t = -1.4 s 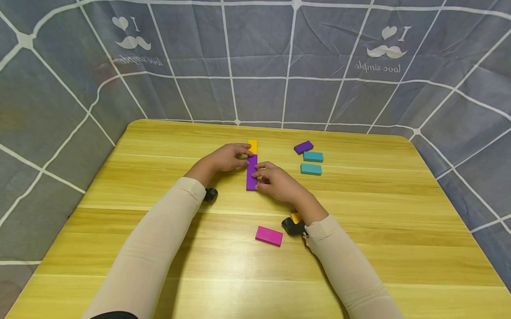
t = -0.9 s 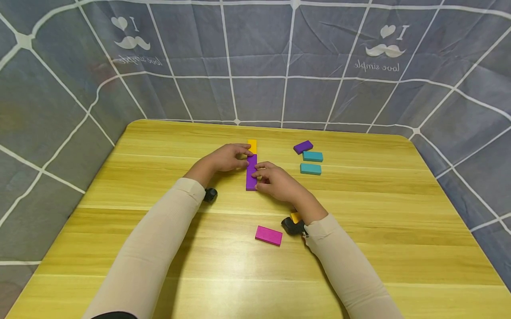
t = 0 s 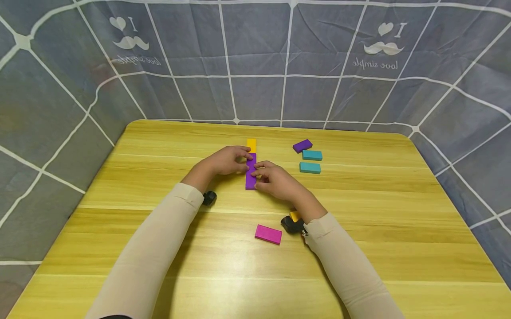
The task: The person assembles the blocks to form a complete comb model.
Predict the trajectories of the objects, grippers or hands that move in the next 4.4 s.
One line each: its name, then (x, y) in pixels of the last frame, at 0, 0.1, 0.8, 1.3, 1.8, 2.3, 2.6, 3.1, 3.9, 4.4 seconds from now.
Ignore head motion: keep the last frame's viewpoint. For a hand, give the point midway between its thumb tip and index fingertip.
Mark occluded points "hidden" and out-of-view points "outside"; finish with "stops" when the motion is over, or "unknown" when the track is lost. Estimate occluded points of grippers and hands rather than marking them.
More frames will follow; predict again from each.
right hand: (251, 181) (251, 181) (251, 180) (251, 180) (251, 180) (251, 181) (250, 179) (256, 174) (286, 186) (297, 210)

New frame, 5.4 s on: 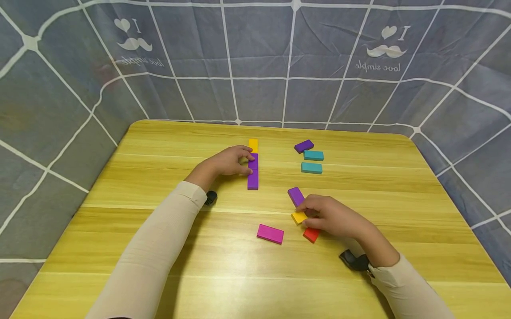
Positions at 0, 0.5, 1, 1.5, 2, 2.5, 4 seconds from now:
small yellow square block: (299, 217) (291, 218) (283, 223) (283, 224) (281, 221) (280, 219) (262, 206)
right hand: (296, 220) (291, 220) (283, 223) (283, 225) (281, 224) (278, 222) (263, 207)

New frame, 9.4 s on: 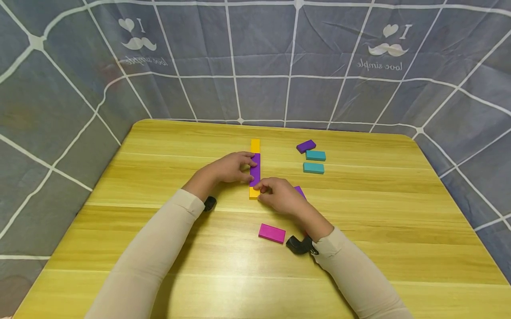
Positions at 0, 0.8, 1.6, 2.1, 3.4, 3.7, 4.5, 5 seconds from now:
right hand: (254, 195) (254, 195) (255, 194) (272, 184) (297, 199) (286, 214) (266, 237) (267, 237)

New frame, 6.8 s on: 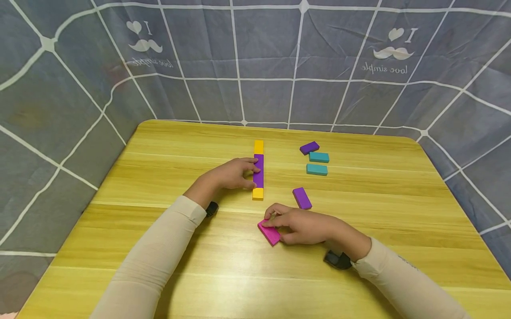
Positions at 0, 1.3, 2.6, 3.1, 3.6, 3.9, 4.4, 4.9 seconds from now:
magenta rectangular block: (270, 232) (262, 224) (259, 211) stops
right hand: (268, 232) (260, 227) (256, 216) stops

